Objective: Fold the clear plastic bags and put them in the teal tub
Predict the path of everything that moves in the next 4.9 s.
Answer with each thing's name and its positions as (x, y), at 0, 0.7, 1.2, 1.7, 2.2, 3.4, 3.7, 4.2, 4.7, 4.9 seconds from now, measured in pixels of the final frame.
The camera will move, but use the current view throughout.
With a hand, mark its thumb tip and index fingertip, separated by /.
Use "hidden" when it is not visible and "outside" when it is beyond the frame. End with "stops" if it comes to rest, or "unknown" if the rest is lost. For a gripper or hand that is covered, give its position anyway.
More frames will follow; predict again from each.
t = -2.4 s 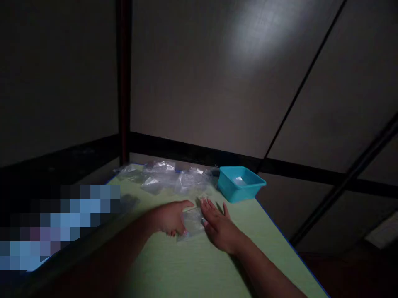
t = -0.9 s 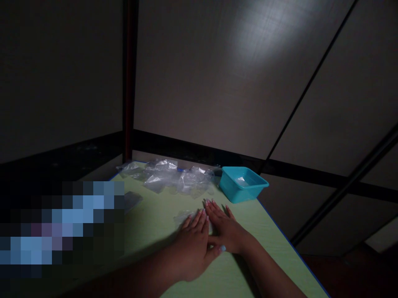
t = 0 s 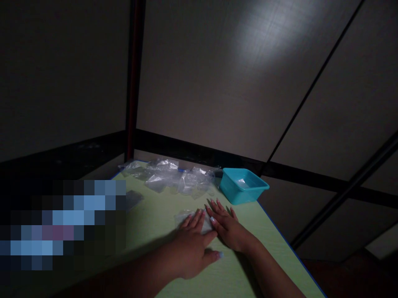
clear plastic bag: (204, 222) (206, 222) (202, 215) (194, 213) (198, 214) (207, 216) (204, 215) (206, 212) (209, 213) (211, 214)
left hand: (221, 255)/(219, 230) (206, 234)/(208, 209) (200, 213)/(199, 196) (190, 202)/(184, 184) (190, 211)/(187, 191) (208, 238)/(212, 209) (205, 236)/(207, 205) (197, 223)/(209, 212) (203, 220)/(211, 212) (206, 218)/(211, 217)
right hand: (213, 221)/(207, 206) (216, 222)/(210, 205) (211, 227)/(203, 220) (204, 242)/(194, 226) (201, 252)/(190, 224) (231, 199)/(221, 200) (225, 204)/(215, 209) (231, 202)/(220, 202) (217, 220)/(213, 216) (221, 211)/(218, 212)

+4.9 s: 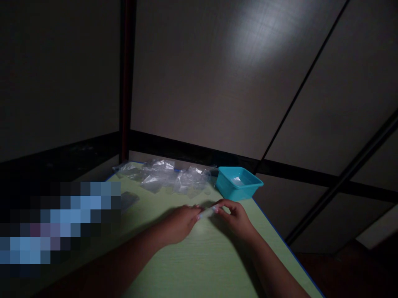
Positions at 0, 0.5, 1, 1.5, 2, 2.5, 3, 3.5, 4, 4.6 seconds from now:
clear plastic bag: (206, 212) (208, 210) (207, 216) (204, 221) (203, 225) (202, 225) (202, 223) (201, 227) (199, 224) (203, 226)
left hand: (201, 216)/(207, 215) (201, 202)/(202, 209) (199, 206)/(197, 208) (191, 203)/(191, 199) (198, 228)/(207, 212) (201, 234)/(208, 214) (196, 222)/(205, 207) (193, 232)/(205, 214) (195, 221)/(203, 209) (198, 230)/(200, 218)
right hand: (216, 209)/(213, 210) (223, 200)/(224, 203) (218, 204)/(219, 209) (217, 208)/(217, 209) (212, 214)/(207, 198) (207, 220)/(205, 202) (213, 212)/(209, 214) (206, 225)/(207, 218) (202, 231)/(207, 221) (208, 217)/(208, 214)

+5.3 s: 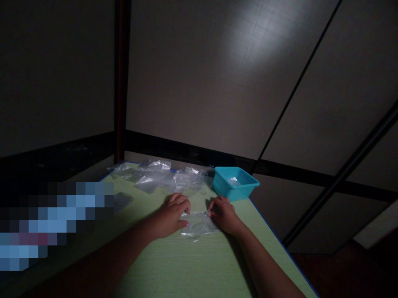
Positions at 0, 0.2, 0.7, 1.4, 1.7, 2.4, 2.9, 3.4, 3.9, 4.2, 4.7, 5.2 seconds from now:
left hand: (186, 225)/(189, 215) (186, 225)/(192, 210) (186, 224)/(192, 202) (186, 223)/(193, 204) (190, 224)/(199, 212) (186, 221)/(197, 205) (187, 220)/(195, 203) (196, 211)/(193, 213) (195, 217)/(196, 209) (197, 226)/(200, 216) (196, 218)/(198, 212) (201, 223)/(201, 216)
right hand: (209, 214)/(210, 209) (211, 212)/(211, 210) (212, 212)/(212, 211) (213, 213)/(212, 212) (213, 212)/(212, 212) (198, 226)/(198, 218) (199, 229)/(199, 224) (202, 221)/(204, 220) (206, 212)/(205, 212) (210, 212)/(210, 212) (207, 228)/(211, 225) (209, 221)/(211, 225)

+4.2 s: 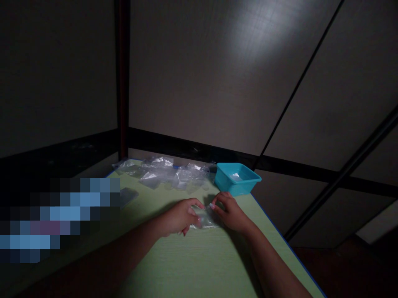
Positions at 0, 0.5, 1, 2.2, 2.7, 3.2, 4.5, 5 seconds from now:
left hand: (201, 219)/(203, 210) (199, 211)/(201, 206) (204, 216)/(204, 210) (198, 217)/(201, 213) (194, 215)/(199, 215) (196, 210)/(198, 209) (199, 213)/(203, 209) (195, 216)/(203, 212)
right hand: (212, 206)/(212, 206) (210, 221)/(214, 218) (211, 214)/(214, 218) (204, 228)/(210, 220) (209, 212)/(211, 218) (205, 225)/(212, 218) (205, 220)/(208, 220) (202, 228)/(208, 221)

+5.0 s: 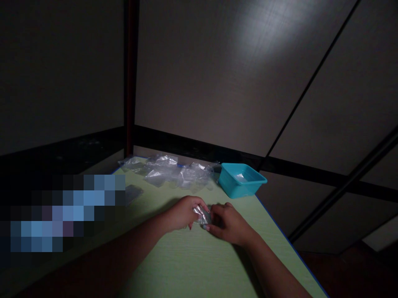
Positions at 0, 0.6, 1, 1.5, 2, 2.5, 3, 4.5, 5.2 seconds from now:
clear plastic bag: (203, 215) (203, 214) (203, 215) (204, 216) (203, 214) (202, 213) (207, 217) (207, 219) (211, 218)
left hand: (200, 216)/(208, 213) (199, 212)/(206, 210) (196, 208)/(204, 209) (198, 214)/(206, 212) (203, 213)/(203, 213) (197, 211)/(200, 210) (213, 237)/(215, 206) (216, 228)/(208, 205) (208, 214)/(211, 195)
right hand: (207, 228)/(213, 222) (209, 224)/(215, 223) (209, 222)/(214, 223) (208, 219)/(210, 222) (207, 220)/(212, 223) (206, 223)/(212, 220) (209, 219)/(213, 219) (203, 228)/(204, 199) (223, 198)/(220, 186)

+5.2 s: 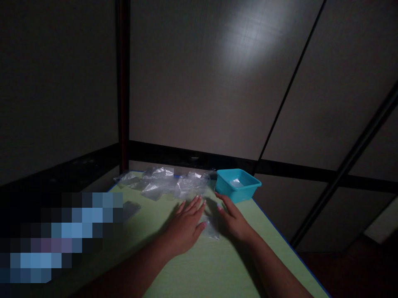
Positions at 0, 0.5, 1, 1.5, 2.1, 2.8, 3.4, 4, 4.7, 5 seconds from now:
clear plastic bag: (210, 228) (208, 228) (207, 227) (205, 225) (203, 224) (201, 219) (198, 219) (201, 218) (205, 221) (206, 220)
left hand: (206, 223)/(208, 204) (211, 243)/(206, 215) (210, 241)/(204, 214) (211, 243)/(203, 211) (210, 241)/(202, 213) (214, 244)/(206, 212) (217, 246)/(209, 218) (216, 246)/(208, 221) (215, 251)/(210, 218) (213, 231)/(206, 211)
right hand: (219, 206)/(216, 194) (236, 196)/(228, 199) (230, 196)/(219, 203) (215, 212)/(210, 216) (218, 211)/(212, 216) (213, 211)/(209, 214) (206, 216)/(199, 210) (207, 217)/(203, 209) (212, 217)/(215, 217) (213, 219)/(217, 219)

